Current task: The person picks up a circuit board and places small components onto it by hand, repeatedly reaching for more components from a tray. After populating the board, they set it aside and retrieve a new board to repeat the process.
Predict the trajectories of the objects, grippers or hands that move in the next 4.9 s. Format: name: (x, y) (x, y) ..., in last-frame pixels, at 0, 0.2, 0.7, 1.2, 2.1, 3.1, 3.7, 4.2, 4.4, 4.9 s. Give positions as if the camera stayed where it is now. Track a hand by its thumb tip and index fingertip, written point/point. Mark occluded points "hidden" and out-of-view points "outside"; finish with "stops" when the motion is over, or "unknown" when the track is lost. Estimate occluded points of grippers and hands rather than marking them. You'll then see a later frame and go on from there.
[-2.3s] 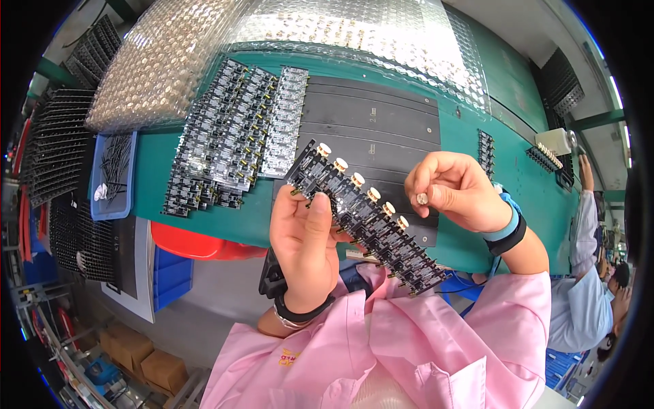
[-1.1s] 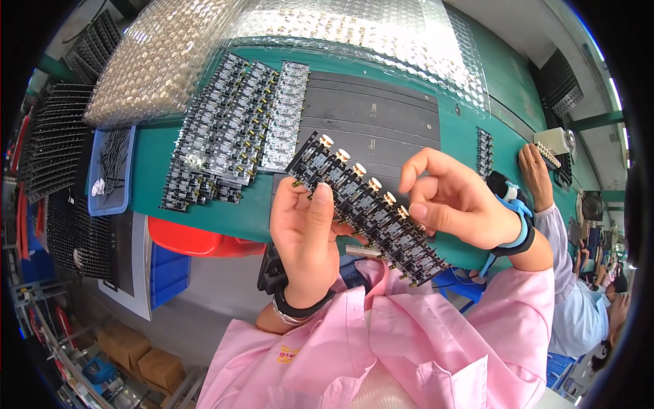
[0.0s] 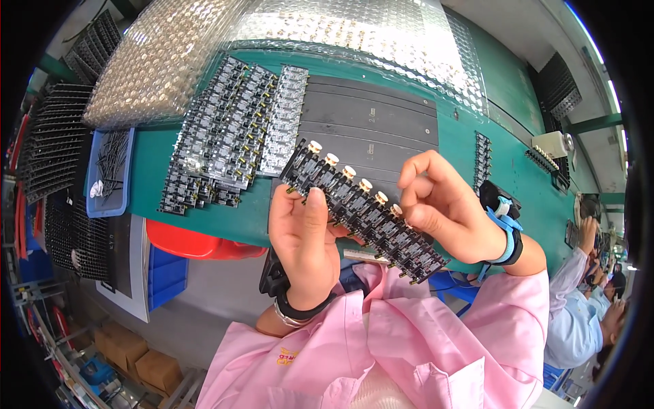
black circuit board strip: (360, 213) (352, 221) (346, 219) (349, 218) (346, 222) (347, 211) (353, 208) (352, 207) (350, 213) (338, 213)
round white and gold component: hidden (398, 227) (390, 223) (392, 223) (393, 227) (392, 212) (398, 212) (398, 211) (395, 214) (382, 213)
round white and gold component: hidden hidden hidden hidden (418, 127) (420, 218) (416, 218) (412, 221) (410, 226) (397, 224)
left hand: (309, 196)/(316, 184) (291, 200)/(297, 188) (288, 196)/(295, 180) (289, 196)/(297, 185) (288, 197)/(292, 188) (289, 187)/(294, 179) (296, 186)/(300, 181) (295, 188)/(297, 185) (292, 192)/(300, 178) (278, 195)/(285, 181)
right hand: (412, 201)/(404, 180) (462, 88)/(460, 84) (450, 75)/(448, 76) (450, 78)/(449, 75) (430, 129)/(426, 123) (429, 213)/(418, 216) (419, 218)/(412, 218) (416, 223)/(409, 218) (425, 189)/(418, 186) (440, 74)/(436, 71)

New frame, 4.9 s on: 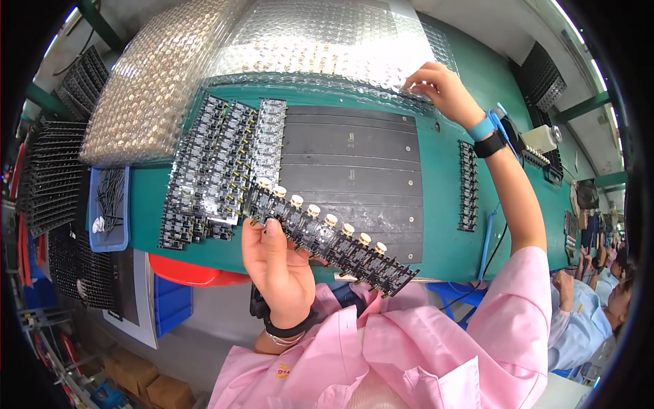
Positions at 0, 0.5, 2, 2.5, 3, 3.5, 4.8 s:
round white and gold component: hidden hidden hidden (390, 151) (385, 152) (395, 208) (397, 254)
right hand: (419, 87)/(415, 84) (423, 85)/(417, 83) (424, 86)/(423, 84) (407, 142)/(406, 137) (394, 156)/(392, 142) (398, 215)/(397, 202) (407, 274)/(395, 247)

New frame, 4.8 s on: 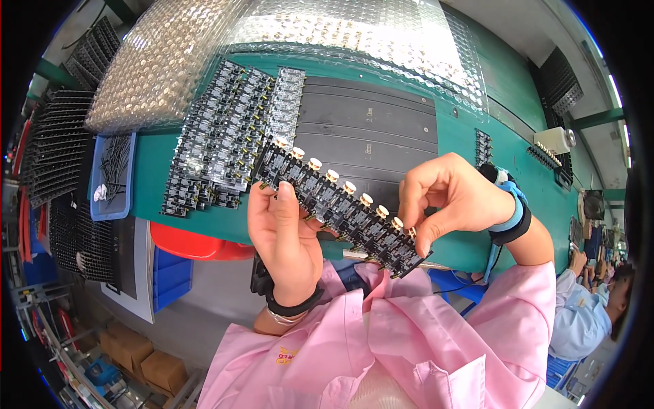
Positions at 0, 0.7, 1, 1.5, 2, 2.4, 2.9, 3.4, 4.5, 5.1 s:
black circuit board strip: (339, 210) (343, 210) (346, 209) (327, 211) (327, 208) (325, 207) (314, 211) (264, 219) (170, 329) (217, 380)
round white and gold component: (382, 212) (385, 212) (389, 212) (370, 211) (369, 207) (368, 206) (355, 208) (287, 200) (158, 314) (204, 372)
round white and gold component: (398, 223) (400, 223) (403, 223) (386, 222) (385, 218) (384, 216) (372, 217) (311, 206) (172, 311) (221, 369)
round white and gold component: (413, 233) (415, 235) (418, 235) (401, 231) (401, 227) (400, 226) (389, 228) (334, 212) (187, 308) (241, 365)
round white and gold component: hidden hidden hidden hidden (422, 70) (428, 76) (368, 119) (285, 187) hidden hidden
left hand: (281, 187)/(284, 185) (282, 191)/(291, 184) (288, 188)/(289, 183) (270, 189)/(271, 185) (270, 186)/(270, 183) (267, 186)/(267, 181) (249, 193)/(253, 185) (192, 220)/(196, 201) (138, 346)/(134, 331) (180, 395)/(176, 385)
right hand: (422, 255)/(410, 225) (417, 237)/(412, 229) (417, 234)/(412, 228) (441, 70)/(438, 65) (429, 69)/(429, 68) (440, 80)/(436, 75) (372, 203)/(348, 171) (373, 241)/(349, 215) (362, 307)/(350, 296) (292, 302)/(284, 298)

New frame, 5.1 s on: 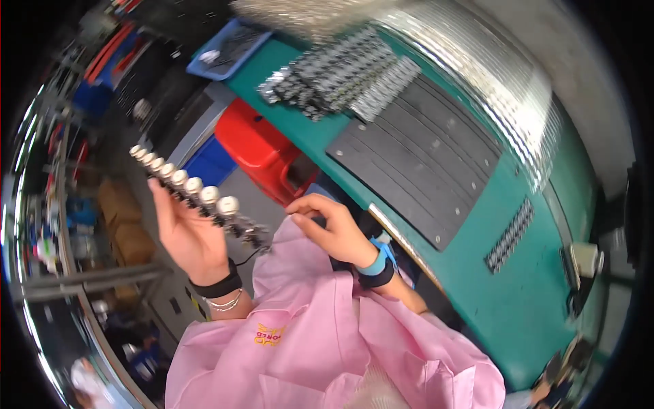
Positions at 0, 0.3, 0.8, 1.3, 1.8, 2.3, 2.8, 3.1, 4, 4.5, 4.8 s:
black circuit board strip: (196, 201) (169, 246) (123, 267) (135, 237) (149, 208) (209, 243) (335, 241) (405, 218) (416, 202) (417, 197) (445, 220)
round white and gold component: (194, 185) (169, 237) (162, 225) (158, 217) (156, 211) (236, 250) (369, 263) (437, 246) (451, 235) (452, 231) (482, 251)
round white and gold component: (209, 194) (190, 241) (176, 226) (167, 216) (162, 209) (251, 261) (380, 282) (441, 265) (454, 252) (456, 246) (487, 264)
round white and gold component: (228, 206) (215, 247) (192, 228) (177, 216) (167, 207) (266, 271) (392, 297) (447, 283) (457, 268) (460, 260) (492, 276)
round white and gold component: hidden hidden hidden hidden hidden (285, 260) (415, 310) (461, 302) (468, 275) (467, 268) (498, 286)
left hand: (154, 188)/(164, 170) (130, 247)/(131, 228) (113, 274)/(114, 268) (137, 236)/(139, 235) (138, 209)/(141, 203) (168, 225)/(173, 213) (274, 195)/(291, 172) (379, 159)/(398, 144) (395, 148)/(394, 147) (396, 151)/(397, 149) (434, 183)/(438, 161)
right hand: (299, 219)/(294, 211) (300, 202)/(296, 200) (316, 222)/(318, 222) (318, 226)/(320, 227) (290, 197)/(290, 198) (296, 266)/(293, 246) (417, 315)/(426, 300) (455, 309)/(463, 296) (463, 285)/(475, 287) (454, 281)/(473, 279) (474, 296)/(486, 287)

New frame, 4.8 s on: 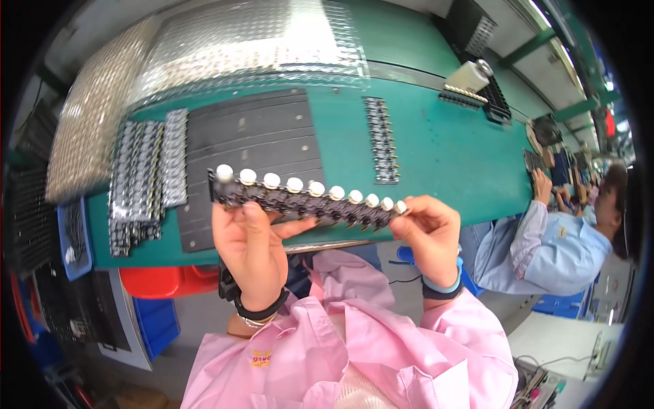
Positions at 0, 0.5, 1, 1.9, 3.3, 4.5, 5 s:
black circuit board strip: (305, 203) (465, 113) (455, 105) (462, 104) stops
black circuit board strip: (382, 140) (382, 140) (382, 140) (384, 141) (198, 229) (278, 245) (302, 225)
clear plastic component tray: (250, 49) (250, 49) (250, 49) (250, 49) (279, 63) (320, 142) (314, 146)
left hand: (249, 206)/(241, 179) (280, 230)/(272, 201) (258, 237)/(251, 221) (271, 222)/(249, 251) (192, 224)/(200, 220) (272, 229)/(277, 225) (295, 223)/(304, 219)
right hand: (395, 225)/(399, 207) (496, 132)/(496, 130) (483, 116)/(483, 113) (393, 148)/(408, 127) (371, 104)/(366, 95) (436, 180)/(442, 179) (404, 207)/(407, 202)

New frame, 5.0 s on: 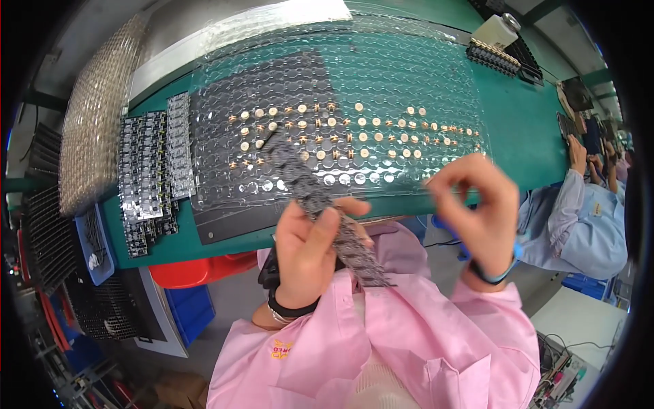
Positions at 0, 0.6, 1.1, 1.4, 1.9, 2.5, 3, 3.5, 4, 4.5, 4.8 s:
black circuit board strip: (325, 210) (309, 196) (264, 191) (266, 192) (275, 185) (243, 229) (376, 302) (338, 251) (346, 250) (348, 251) (352, 251)
round white and gold component: (426, 184) (376, 207) (377, 222) (372, 229) (368, 241) (385, 202) (445, 185) (390, 199) (390, 192) stops
left hand: (317, 208)/(328, 201) (309, 195)/(324, 186) (238, 175)/(253, 181) (255, 174)/(250, 172) (285, 172)/(273, 156) (299, 236)/(283, 206) (390, 245)/(396, 222) (359, 209)/(339, 184) (368, 207)/(341, 183) (367, 208)/(343, 187) (368, 209)/(346, 189)
right hand: (443, 179)/(447, 173) (387, 205)/(377, 189) (386, 225)/(370, 207) (380, 235)/(372, 215) (376, 240)/(369, 229) (388, 205)/(375, 187) (459, 191)/(451, 167) (397, 203)/(406, 193) (395, 196)/(405, 194) (394, 200)/(398, 192) (392, 200)/(392, 190)

